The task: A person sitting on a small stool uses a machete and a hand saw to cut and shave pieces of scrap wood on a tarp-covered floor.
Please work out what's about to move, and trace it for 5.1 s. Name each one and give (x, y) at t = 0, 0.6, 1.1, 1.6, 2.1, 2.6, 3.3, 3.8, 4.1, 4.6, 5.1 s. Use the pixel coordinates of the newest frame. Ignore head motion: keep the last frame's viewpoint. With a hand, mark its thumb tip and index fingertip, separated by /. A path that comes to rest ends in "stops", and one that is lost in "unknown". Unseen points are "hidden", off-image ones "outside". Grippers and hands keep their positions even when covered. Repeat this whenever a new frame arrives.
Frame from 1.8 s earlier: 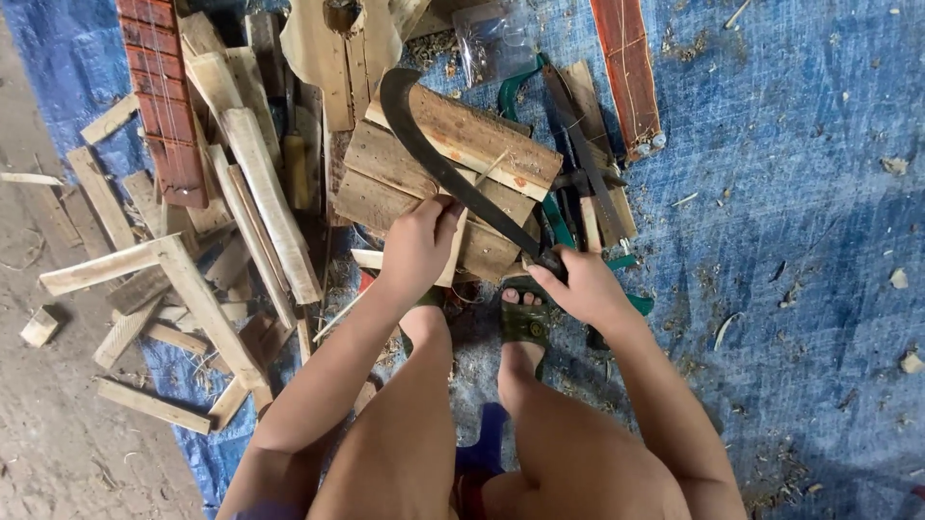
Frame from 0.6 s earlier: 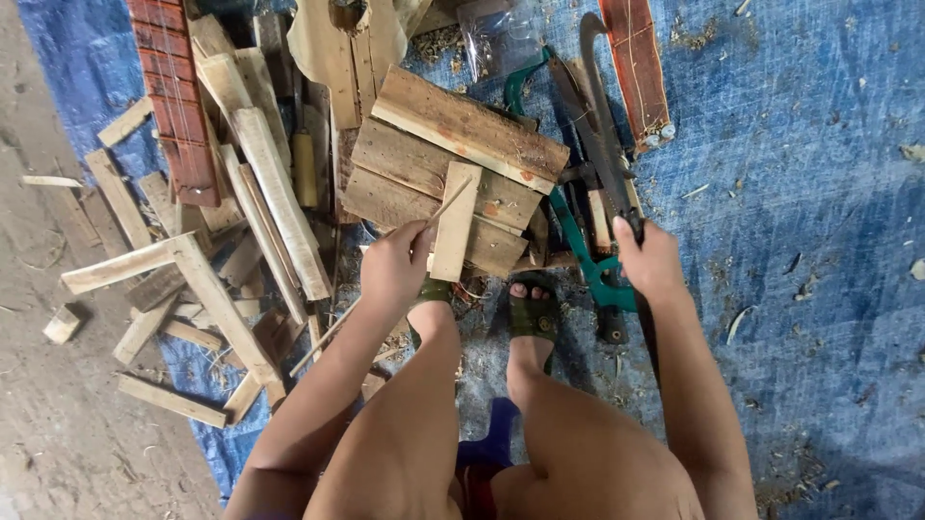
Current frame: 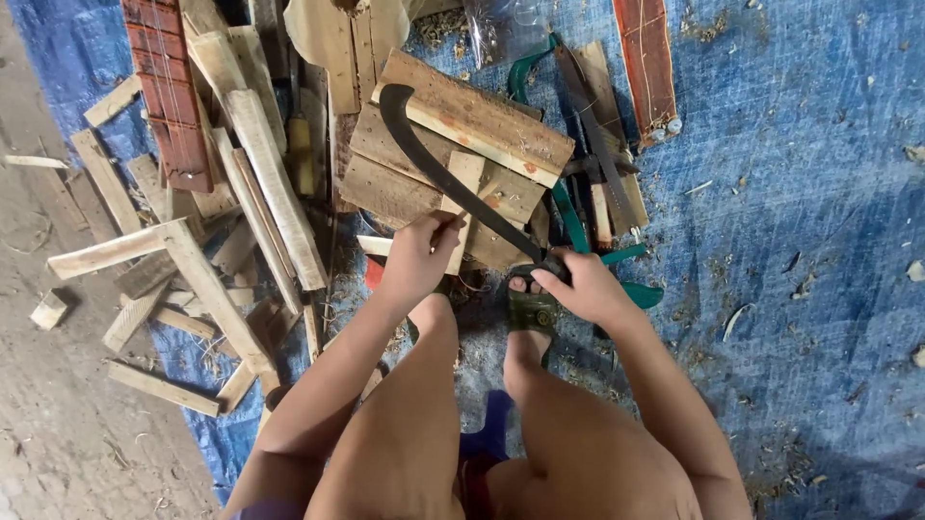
curved machete with long dark handle: (499, 224) (494, 232) (492, 240) (495, 237) (500, 234) (500, 231) (504, 227) (504, 233) (617, 178) (502, 248) (516, 231)
long thin wooden stick: (431, 251) (445, 258) (447, 259) (451, 252) (451, 247) (447, 246) (445, 252) (436, 256) (377, 277) (423, 259) (416, 275)
left hand: (452, 230)/(461, 228) (479, 252)/(465, 248) (483, 246)/(457, 266) (484, 249)/(457, 266) (478, 239)/(451, 255) (484, 239)/(450, 260) (474, 241)/(448, 260) (462, 239)/(441, 264) (418, 243)/(408, 274) (443, 241)/(441, 258) (453, 242)/(451, 248)
right hand: (539, 269)/(545, 273) (530, 273)/(549, 285) (529, 278)/(545, 288) (531, 276)/(549, 262) (533, 272)/(555, 257) (533, 266)/(554, 256) (542, 262)/(563, 255) (541, 261)/(563, 256) (605, 243)/(629, 258) (536, 284)/(555, 271) (551, 265)/(573, 260)

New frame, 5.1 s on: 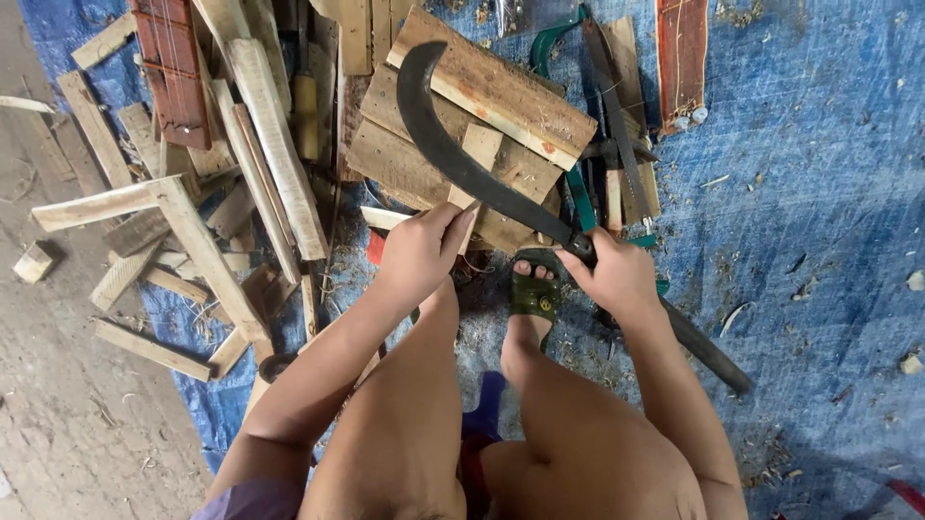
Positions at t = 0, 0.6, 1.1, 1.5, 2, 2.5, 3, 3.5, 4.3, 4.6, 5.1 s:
curved machete with long dark handle: (529, 214) (674, 167) (615, 187) (603, 192) (557, 201) (483, 233) (459, 266) (468, 245) (471, 250) (479, 230) (486, 225)
long thin wooden stick: (426, 253) (384, 229) (355, 161) (402, 214) (389, 231) (393, 239) (390, 234) (390, 233) (400, 235) (392, 236) (393, 232)
left hand: (468, 221)/(464, 227) (405, 207)/(414, 221) (346, 152)/(370, 154) (369, 215)/(408, 237) (308, 263)/(372, 278) (316, 293)/(372, 293) (306, 284)/(366, 286) (302, 286)/(361, 287) (338, 297)/(386, 296) (321, 288)/(372, 290) (313, 281)/(369, 285)
right hand: (563, 251)/(585, 247) (650, 230)/(661, 254) (617, 236)/(617, 268) (603, 240)/(600, 274) (577, 257)/(582, 273) (529, 285)/(532, 286) (512, 306)/(516, 311) (509, 285)/(520, 275) (518, 293)/(522, 288) (522, 277)/(526, 272) (524, 272)/(529, 278)

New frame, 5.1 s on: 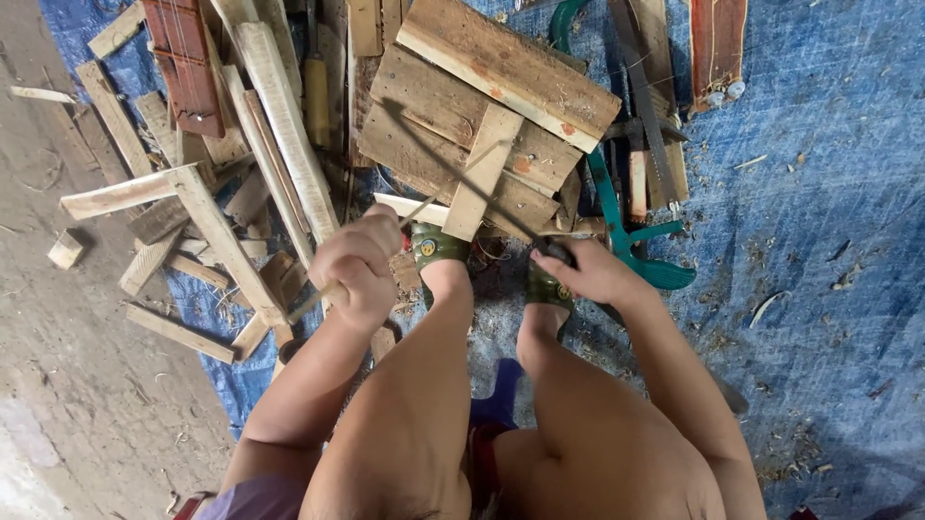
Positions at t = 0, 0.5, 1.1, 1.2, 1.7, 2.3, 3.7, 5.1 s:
curved machete with long dark handle: (502, 211) (514, 201) (506, 206) (505, 207) (505, 207) (498, 216) (521, 208) (519, 230)
long thin wooden stick: (402, 222) (379, 197) (371, 194) (371, 195) (374, 195) (373, 194) (395, 205) (319, 209)
left hand: (320, 273)/(378, 276) (289, 214)/(353, 235) (273, 201)/(334, 228) (275, 202)/(333, 229) (271, 204)/(329, 232) (269, 199)/(326, 228) (300, 228)/(357, 252) (51, 276)/(155, 285)
right hand: (541, 261)/(546, 266) (554, 249)/(557, 258) (545, 256)/(545, 263) (543, 260)/(544, 260) (545, 254)/(542, 263) (534, 264)/(540, 288) (554, 265)/(563, 295) (569, 281)/(582, 291)

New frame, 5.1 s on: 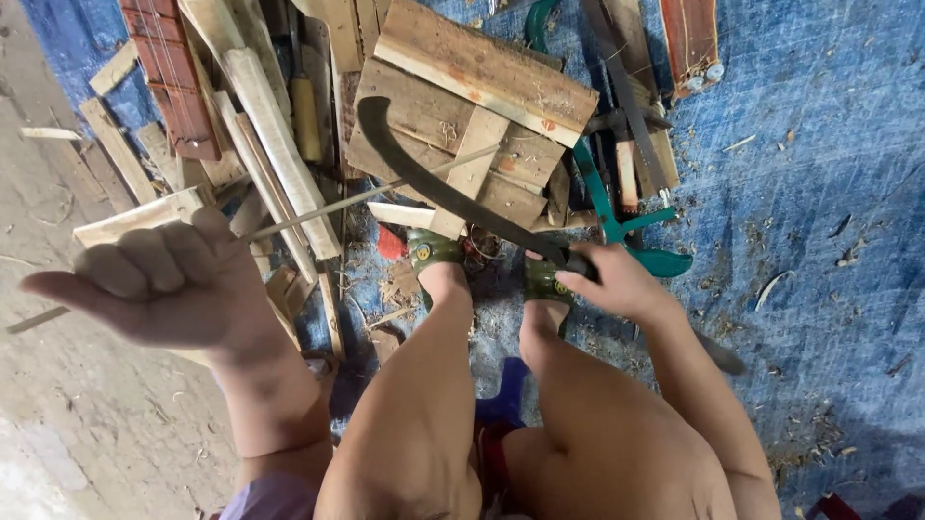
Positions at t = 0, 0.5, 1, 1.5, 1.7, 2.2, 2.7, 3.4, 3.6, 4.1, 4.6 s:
curved machete with long dark handle: (506, 228) (597, 175) (558, 186) (547, 197) (544, 199) (533, 207) (494, 228) (498, 218) (497, 218) (487, 231) (511, 206)
long thin wooden stick: (296, 221) (294, 209) (351, 190) (356, 195) (356, 202) (361, 210) (378, 224) (396, 235) stops
left hand: (45, 300)/(142, 303) (67, 272)/(161, 291) (234, 218)/(288, 231) (271, 209)/(344, 200) (289, 214)/(339, 191) (341, 200)/(356, 175) (357, 216)/(378, 236) (368, 231)/(393, 273) (367, 231)/(390, 276) (380, 227)/(397, 273) (369, 229)/(391, 275)
right hand: (558, 275)/(573, 284) (620, 241)/(628, 264) (592, 242)/(598, 271) (584, 249)/(589, 269) (580, 250)/(586, 270) (572, 256)/(574, 261) (539, 267)/(542, 263) (536, 260)/(542, 285) (537, 256)/(546, 278) (534, 271)/(542, 281) (539, 247)/(548, 276)

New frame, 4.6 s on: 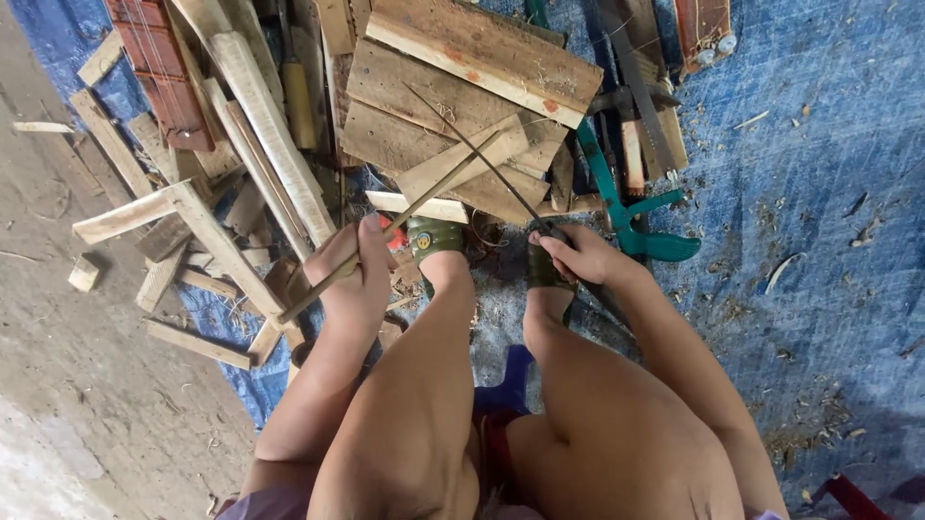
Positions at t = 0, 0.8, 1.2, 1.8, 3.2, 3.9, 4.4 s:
curved machete with long dark handle: (513, 192) (503, 209) (501, 208) (499, 205) (505, 215) (511, 197) (508, 205)
long thin wooden stick: (395, 224) (399, 227) (397, 232) (399, 248) (417, 236) (414, 233) (409, 230)
left hand: (365, 219)/(390, 266) (368, 223)/(393, 268) (372, 223)/(398, 268) (342, 255)/(390, 273) (401, 241)/(402, 253) (392, 236)/(389, 261) (390, 232)/(392, 261)
right hand: (543, 234)/(552, 264) (541, 251)/(548, 269) (543, 260)/(555, 282) (563, 276)/(574, 280) (555, 262)/(563, 273) (554, 248)/(566, 277) (554, 253)/(560, 280)

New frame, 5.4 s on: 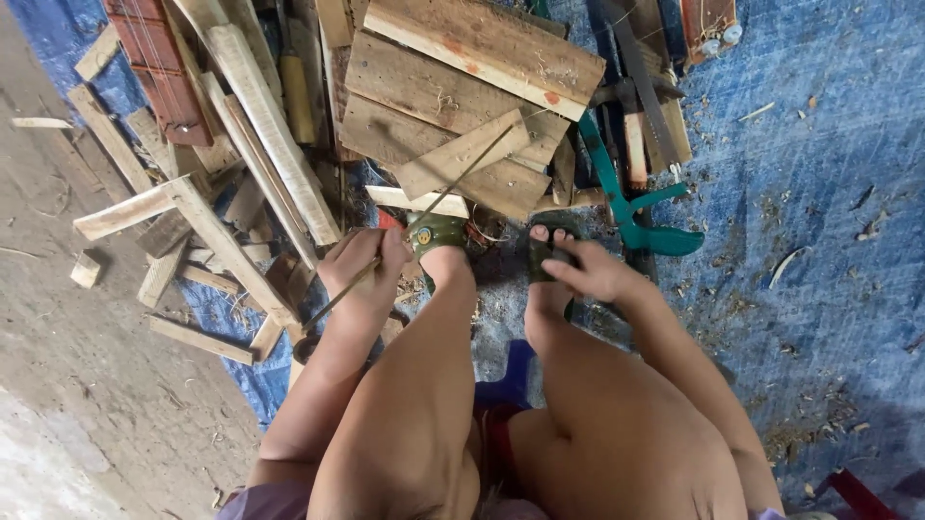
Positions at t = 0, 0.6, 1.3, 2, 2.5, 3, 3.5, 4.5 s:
curved machete with long dark handle: (499, 220) (534, 185) (507, 211) (511, 224) (513, 223) (597, 149) (577, 163) (490, 233)
long thin wooden stick: (412, 225) (419, 231) (417, 234) (413, 234) (420, 207) (387, 193) (377, 200) (384, 229)
left hand: (396, 225)/(402, 254) (402, 236)/(402, 262) (407, 231)/(414, 253) (402, 241)/(411, 238) (347, 212)/(383, 222) (299, 206)/(327, 220) (315, 200)/(357, 214) (373, 235)/(386, 246)
right hand: (544, 266)/(552, 262) (568, 239)/(575, 268) (554, 267)/(571, 287) (562, 267)/(576, 281) (557, 267)/(565, 264) (615, 219)/(623, 241) (594, 227)/(601, 257) (543, 270)/(555, 289)

